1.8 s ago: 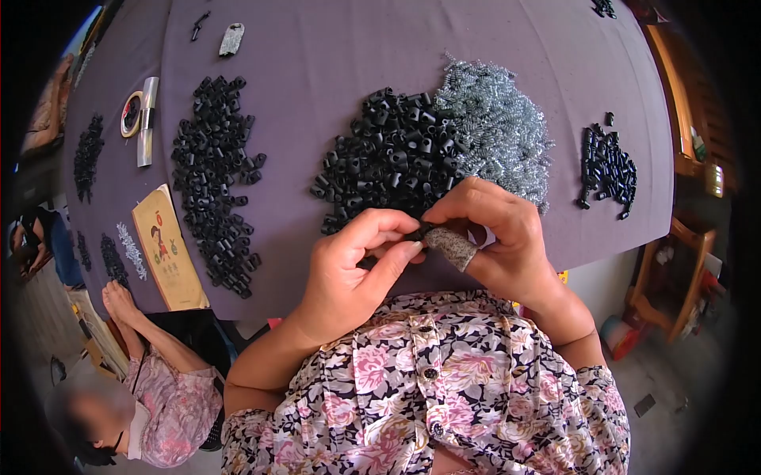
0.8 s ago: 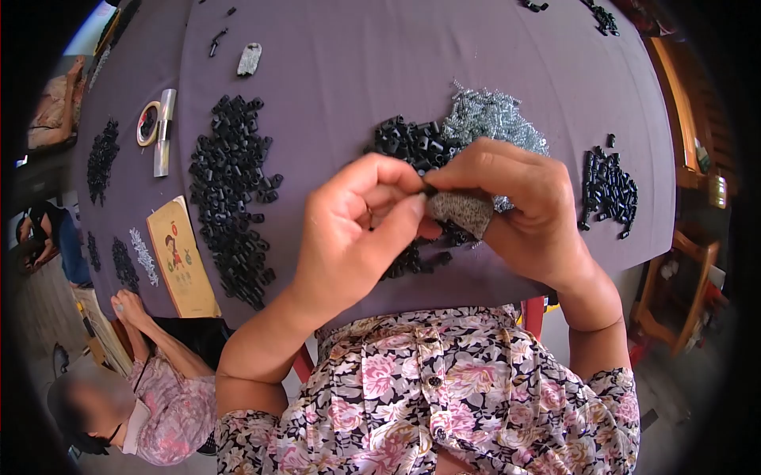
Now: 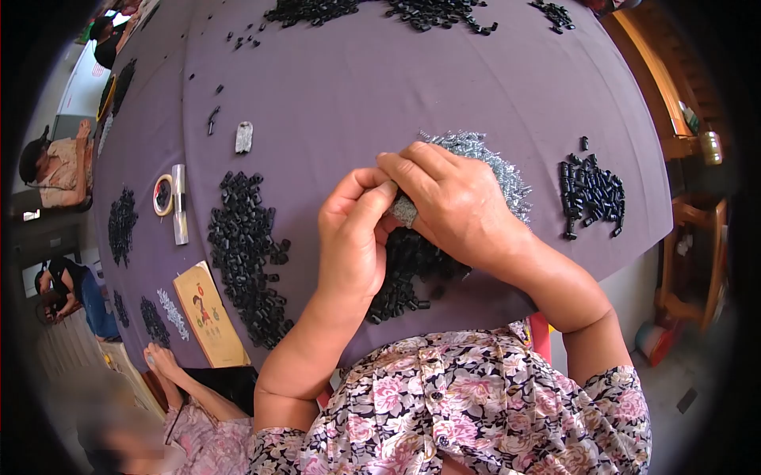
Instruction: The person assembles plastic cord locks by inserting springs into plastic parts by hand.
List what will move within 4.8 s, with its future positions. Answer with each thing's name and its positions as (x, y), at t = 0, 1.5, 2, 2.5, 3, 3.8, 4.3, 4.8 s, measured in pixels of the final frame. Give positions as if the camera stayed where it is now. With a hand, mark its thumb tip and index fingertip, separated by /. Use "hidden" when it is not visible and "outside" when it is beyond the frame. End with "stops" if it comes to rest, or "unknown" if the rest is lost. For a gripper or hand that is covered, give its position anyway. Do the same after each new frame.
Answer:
left hand: (383, 182)/(393, 178) (397, 160)/(424, 159) (404, 142)/(430, 140) (398, 160)/(421, 167) (397, 158)/(422, 161) (401, 166)/(420, 174) (389, 176)/(417, 185) (396, 178)/(420, 188)
right hand: (404, 199)/(393, 167) (414, 211)/(405, 161) (418, 188)/(417, 136) (411, 200)/(402, 162) (416, 192)/(406, 154) (413, 198)/(402, 161) (397, 218)/(404, 178) (409, 202)/(394, 171)

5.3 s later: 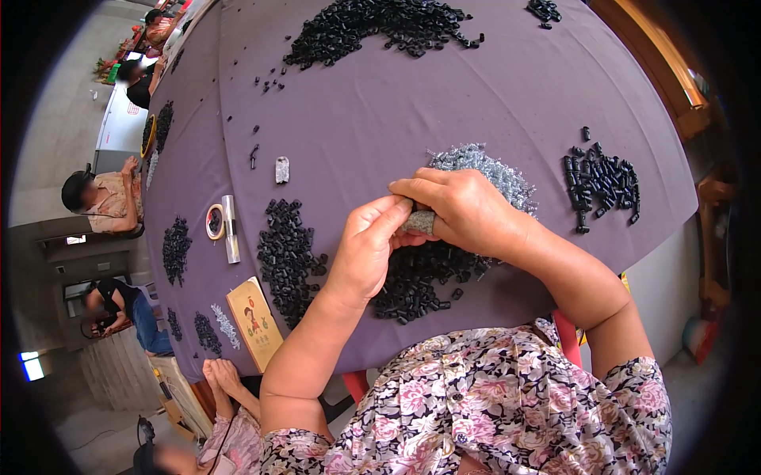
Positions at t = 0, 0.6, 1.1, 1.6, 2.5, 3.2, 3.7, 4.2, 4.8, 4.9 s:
black plastic cord lock: hidden hidden hidden (416, 199) (407, 198) (408, 195) (403, 199) (398, 204) stops
left hand: (401, 198)/(427, 202) (399, 196)/(425, 196) (399, 196)/(425, 199) (401, 193)/(425, 192) (404, 197)/(426, 198) (403, 195)/(422, 193) (403, 183)/(426, 179) (384, 203)/(405, 186) (379, 209)/(397, 195) (380, 210)/(396, 195)
right hand: (423, 217)/(398, 185) (421, 216)/(407, 185) (422, 214)/(406, 185) (418, 218)/(402, 182) (422, 216)/(406, 186) (422, 208)/(401, 181) (422, 200)/(404, 173) (413, 218)/(380, 189) (417, 215)/(387, 192) (415, 218)/(387, 193)

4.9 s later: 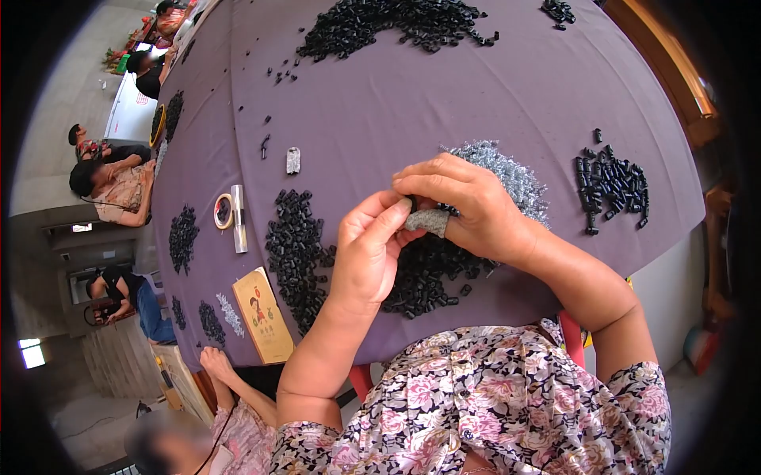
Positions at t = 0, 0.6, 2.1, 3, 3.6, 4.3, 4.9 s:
black plastic cord lock: (411, 202) (410, 199) (420, 199) (473, 135) (503, 99) (519, 127) (532, 155)
pile of black plastic parts: (428, 271) (428, 271) (428, 271) (428, 271) (428, 271) (434, 240) (420, 235)
left hand: (395, 202)/(411, 188) (401, 200)/(414, 194) (403, 197)/(418, 188) (410, 189)/(435, 183) (354, 220)/(355, 197) (448, 260)/(399, 203) (367, 249)/(371, 199)
right hand: (430, 211)/(403, 185) (428, 201)/(407, 186) (428, 214)/(406, 178) (433, 220)/(412, 177) (498, 110)/(496, 94) (554, 171)/(551, 138) (422, 320)/(409, 306)

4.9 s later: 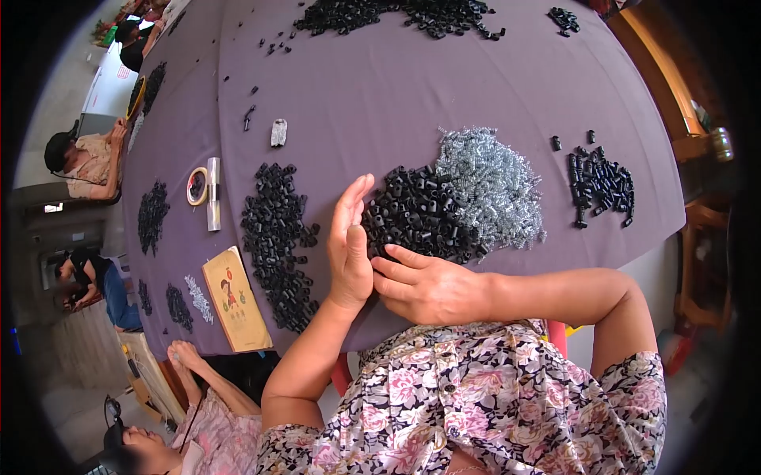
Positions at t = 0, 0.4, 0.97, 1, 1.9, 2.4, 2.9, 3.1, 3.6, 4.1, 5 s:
black plastic cord lock: hidden hidden (405, 268) (405, 268) (405, 268) (405, 268) (403, 255) (398, 271) (444, 272) (439, 268) (442, 276)
pile of black plastic parts: (416, 216) (415, 189) (401, 192) stops
left hand: (357, 228)/(359, 178) (359, 175)/(373, 141) (343, 183)/(354, 152) (346, 188)/(354, 156) (376, 208)/(359, 182) (378, 208)/(375, 196) (399, 226)/(396, 223) (395, 228)/(393, 224) (435, 238)/(437, 227) stops
right hand: (407, 310)/(393, 294) (401, 266)/(392, 249) (444, 261)/(428, 241) (452, 258)/(438, 238) (501, 212)/(492, 198) (482, 230)/(465, 213) (491, 226)/(473, 208) (495, 223)/(480, 204) (503, 226)/(487, 204) (499, 220)/(491, 205) (450, 234)/(448, 226)

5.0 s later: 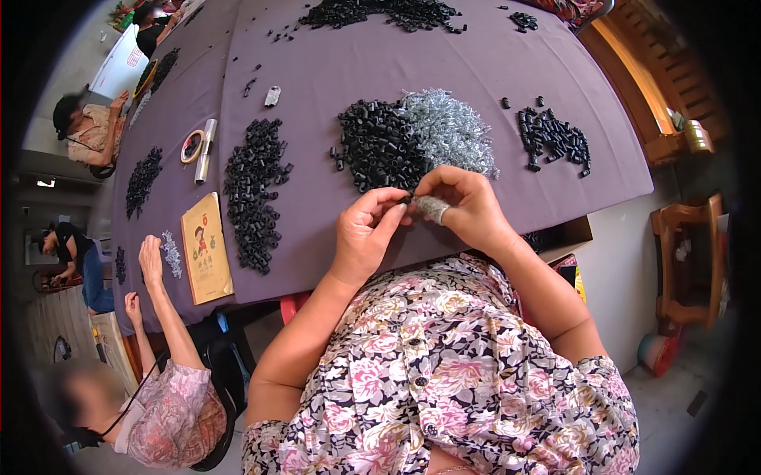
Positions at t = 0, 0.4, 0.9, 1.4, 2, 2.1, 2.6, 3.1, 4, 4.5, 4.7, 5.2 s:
black plastic cord lock: (407, 199) (411, 205) (410, 196) (411, 207) (413, 224) (413, 225) (389, 216) (385, 222) (385, 222) (417, 210) stops
left hand: (402, 208)/(406, 194) (407, 211)/(407, 198) (402, 204)/(405, 191) (404, 210)/(405, 198) (417, 231)/(418, 216) (419, 233)/(418, 220) (399, 222)/(400, 215) (397, 221)/(397, 216) (398, 223)/(398, 216) (425, 215)/(424, 206) stops
right hand: (423, 205)/(420, 195) (419, 209)/(418, 200) (427, 203)/(423, 189) (421, 213)/(416, 196) (431, 226)/(426, 211) (432, 226)/(427, 213) (446, 207)/(440, 193) (454, 197)/(438, 178) (451, 205)/(434, 185) (439, 203)/(432, 196) (435, 205)/(432, 197) (439, 197)/(433, 193)

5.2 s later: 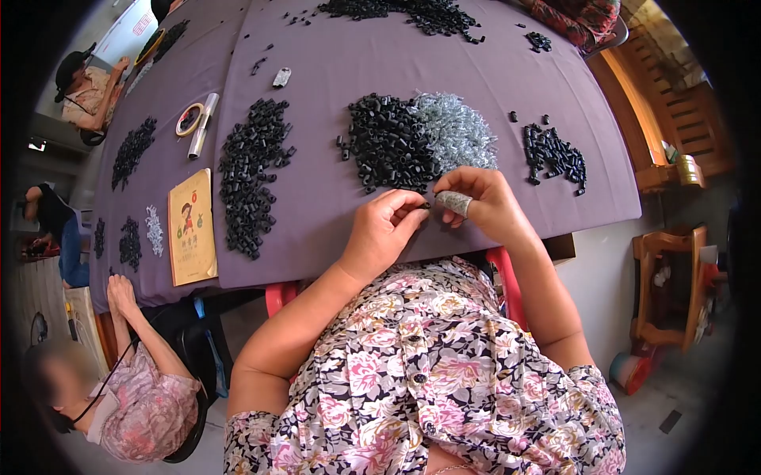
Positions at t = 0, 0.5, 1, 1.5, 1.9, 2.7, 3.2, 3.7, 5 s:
black plastic cord lock: (424, 205) (425, 208) (424, 205) (419, 201) (418, 201) (403, 179) hidden hidden hidden
left hand: (421, 212)/(422, 206) (422, 215)/(424, 206) (422, 212)/(424, 204) (418, 208)/(419, 200) (418, 208)/(419, 201) (395, 186)/(401, 181) (405, 191)/(418, 195) (405, 194)/(419, 202) (379, 195)/(376, 182)
right hand: (442, 197)/(435, 193) (437, 204)/(430, 199) (438, 214)/(428, 198) (435, 211)/(423, 194) (432, 213)/(422, 197) (416, 212)/(407, 171) (414, 208)/(411, 184) (408, 218)/(409, 193) (488, 198)/(489, 185)

